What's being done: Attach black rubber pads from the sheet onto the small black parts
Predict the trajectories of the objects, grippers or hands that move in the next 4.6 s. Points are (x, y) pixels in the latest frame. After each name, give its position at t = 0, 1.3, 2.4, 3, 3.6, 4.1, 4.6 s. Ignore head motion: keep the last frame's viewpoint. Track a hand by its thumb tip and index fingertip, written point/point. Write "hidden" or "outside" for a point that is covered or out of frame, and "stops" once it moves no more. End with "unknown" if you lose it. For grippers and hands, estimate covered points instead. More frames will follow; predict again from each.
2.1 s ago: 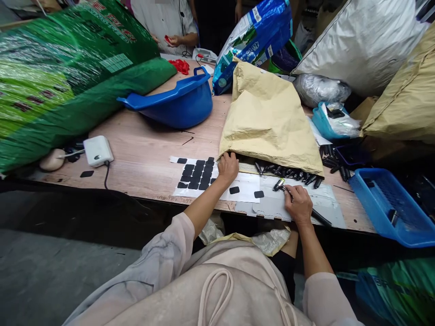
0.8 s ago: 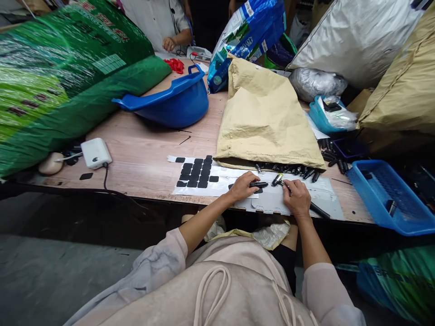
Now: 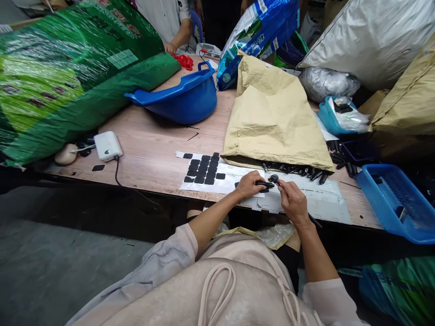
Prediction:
small black cylindrical part: hidden hidden hidden (264, 167) (269, 172) (266, 184) (267, 183)
left hand: (264, 187)/(265, 184) (262, 190)/(263, 185) (252, 225)/(251, 221) (257, 171)/(264, 166) (262, 174)/(264, 171) (263, 187)/(264, 182) (264, 186)/(264, 182)

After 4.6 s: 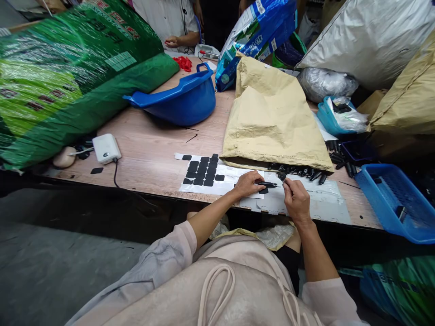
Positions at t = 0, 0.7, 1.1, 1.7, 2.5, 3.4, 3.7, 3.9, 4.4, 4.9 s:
small hammer with black handle: (285, 181) (280, 184) (287, 182) (286, 180) (285, 180) (285, 182) (285, 181) (286, 182) (285, 181) (276, 182)
left hand: (264, 187)/(263, 183) (264, 187)/(264, 184) (263, 187)/(263, 184) (265, 189)/(264, 185) (250, 232)/(252, 228) (259, 156)/(254, 157) (255, 166)/(252, 165) (259, 181)/(258, 178) (263, 186)/(262, 182) (263, 186)/(263, 182)
right hand: (285, 185)/(282, 177) (280, 188)/(276, 180) (288, 186)/(285, 179) (287, 182)/(284, 178) (286, 182)/(285, 178) (287, 183)/(284, 179) (287, 183)/(284, 179) (286, 183)/(284, 179) (287, 183)/(284, 179) (277, 186)/(272, 177)

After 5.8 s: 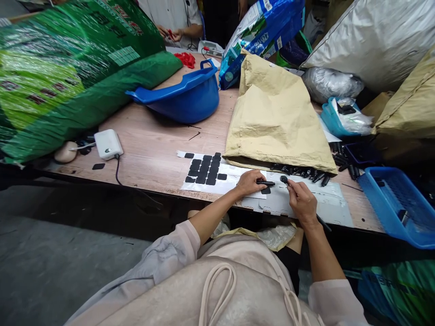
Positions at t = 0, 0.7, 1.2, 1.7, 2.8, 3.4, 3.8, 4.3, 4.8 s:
small hammer with black handle: (287, 183) (287, 184) (287, 185) (286, 185) (287, 185) (281, 181) (277, 183) (286, 182) (288, 184)
small black cylindrical part: (266, 183) (268, 195) hidden hidden hidden hidden hidden hidden hidden
left hand: (264, 186)/(265, 182) (266, 200)/(267, 196) (250, 229)/(252, 224) (241, 162)/(244, 158) (265, 185)/(264, 180) stops
right hand: (290, 186)/(285, 179) (288, 185)/(286, 182) (288, 185)/(286, 182) (288, 186)/(286, 183) (288, 186)/(286, 182) (283, 183)/(279, 176) (278, 185)/(274, 179) (287, 184)/(283, 178) (290, 186)/(288, 182)

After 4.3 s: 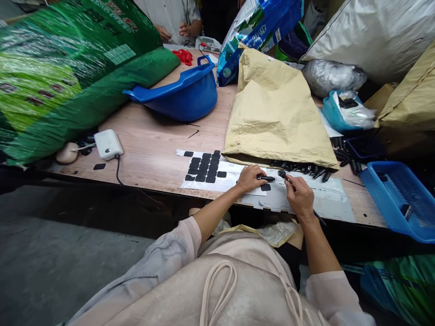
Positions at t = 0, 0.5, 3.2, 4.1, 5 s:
small black cylindrical part: hidden hidden hidden (258, 161) (266, 184)
left hand: (266, 181)/(265, 177) (265, 182)/(265, 178) (260, 146)/(257, 148) (260, 164)/(256, 161) (267, 187)/(266, 183)

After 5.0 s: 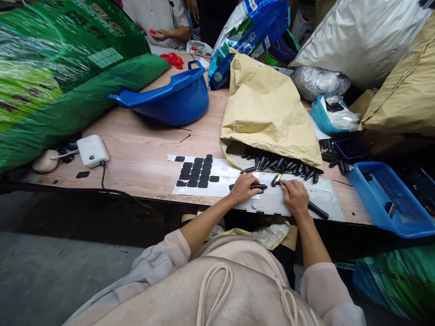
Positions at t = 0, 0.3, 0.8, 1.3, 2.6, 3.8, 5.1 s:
small hammer with black handle: (281, 184) (278, 184) (267, 188) (278, 186) stops
small black cylindrical part: (249, 169) (249, 169) (249, 169) (249, 169) (249, 169) (259, 185) (259, 184)
left hand: (260, 190)/(259, 186) (261, 191)/(259, 186) (261, 191)/(259, 186) (261, 190)/(260, 186) (242, 228)/(242, 226) (259, 187)/(258, 183) (259, 187)/(260, 183)
right hand: (283, 185)/(281, 181) (280, 189)/(275, 180) (271, 191)/(265, 183) (279, 191)/(274, 182) (283, 188)/(281, 184) (283, 188)/(281, 184) (280, 190)/(276, 182)

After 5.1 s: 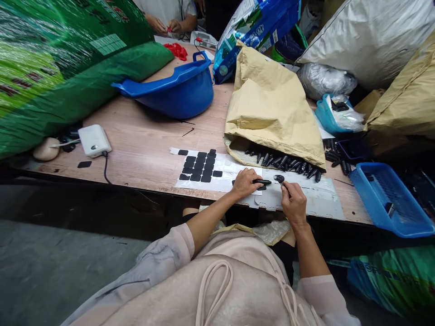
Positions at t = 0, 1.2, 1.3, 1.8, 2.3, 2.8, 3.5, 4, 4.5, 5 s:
small black cylindrical part: (262, 181) (258, 224) hidden hidden hidden hidden hidden hidden hidden hidden
small black cylindrical part: hidden hidden hidden hidden hidden (262, 166) (265, 178) stops
left hand: (262, 184)/(262, 180) (257, 225)/(257, 224) (249, 221)/(248, 219) (248, 230)/(249, 226) (247, 152)/(247, 149) (258, 170)/(258, 167) (262, 182)/(263, 178) stops

